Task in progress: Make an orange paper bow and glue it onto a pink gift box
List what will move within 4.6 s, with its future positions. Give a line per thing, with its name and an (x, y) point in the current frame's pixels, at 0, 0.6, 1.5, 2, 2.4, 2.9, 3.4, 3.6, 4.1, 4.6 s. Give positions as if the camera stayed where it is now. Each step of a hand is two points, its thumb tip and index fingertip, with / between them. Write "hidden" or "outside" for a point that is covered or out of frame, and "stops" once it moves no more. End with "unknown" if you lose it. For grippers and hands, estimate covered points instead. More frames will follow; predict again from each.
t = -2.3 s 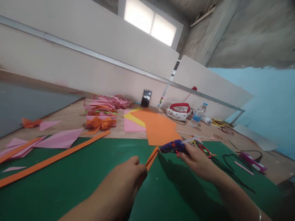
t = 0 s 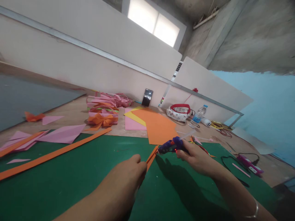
blue hot glue gun: (172, 145) (166, 162) (169, 151) (154, 179) (149, 189) (150, 185) (149, 191) (157, 175) (167, 155) (163, 165)
folded orange paper strip: (149, 163) (144, 169) (138, 177) (137, 180) (136, 182) stops
left hand: (148, 176)/(144, 188) (127, 197)/(140, 190) outside/(145, 200) outside/(136, 207) outside/(139, 203) outside/(136, 208) outside/(136, 203) outside/(142, 197) outside/(138, 196) outside/(144, 184)
right hand: (178, 152)/(177, 154) (174, 168)/(171, 169) (175, 157)/(173, 158) (163, 186)/(159, 185) (162, 197)/(155, 201) (162, 191)/(159, 193) (161, 195)/(153, 195) (167, 181)/(165, 184) (174, 160)/(172, 162) (171, 171)/(170, 175)

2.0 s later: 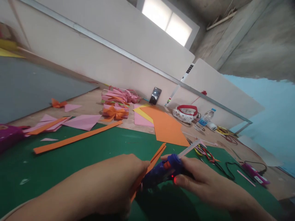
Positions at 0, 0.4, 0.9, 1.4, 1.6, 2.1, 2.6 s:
blue hot glue gun: (164, 171) (160, 179) (161, 175) (161, 180) (166, 168) (175, 151) (171, 160)
left hand: (122, 212)/(147, 193) (113, 218)/(149, 191) outside/(148, 194) outside/(147, 190) outside/(151, 186) (114, 218)/(148, 185) (113, 217)/(153, 175)
right hand: (174, 178)/(168, 177) (173, 187)/(166, 190) (173, 182)/(169, 184) (172, 185)/(164, 184) (176, 174)/(173, 177) (183, 157)/(179, 159) (180, 167)/(178, 170)

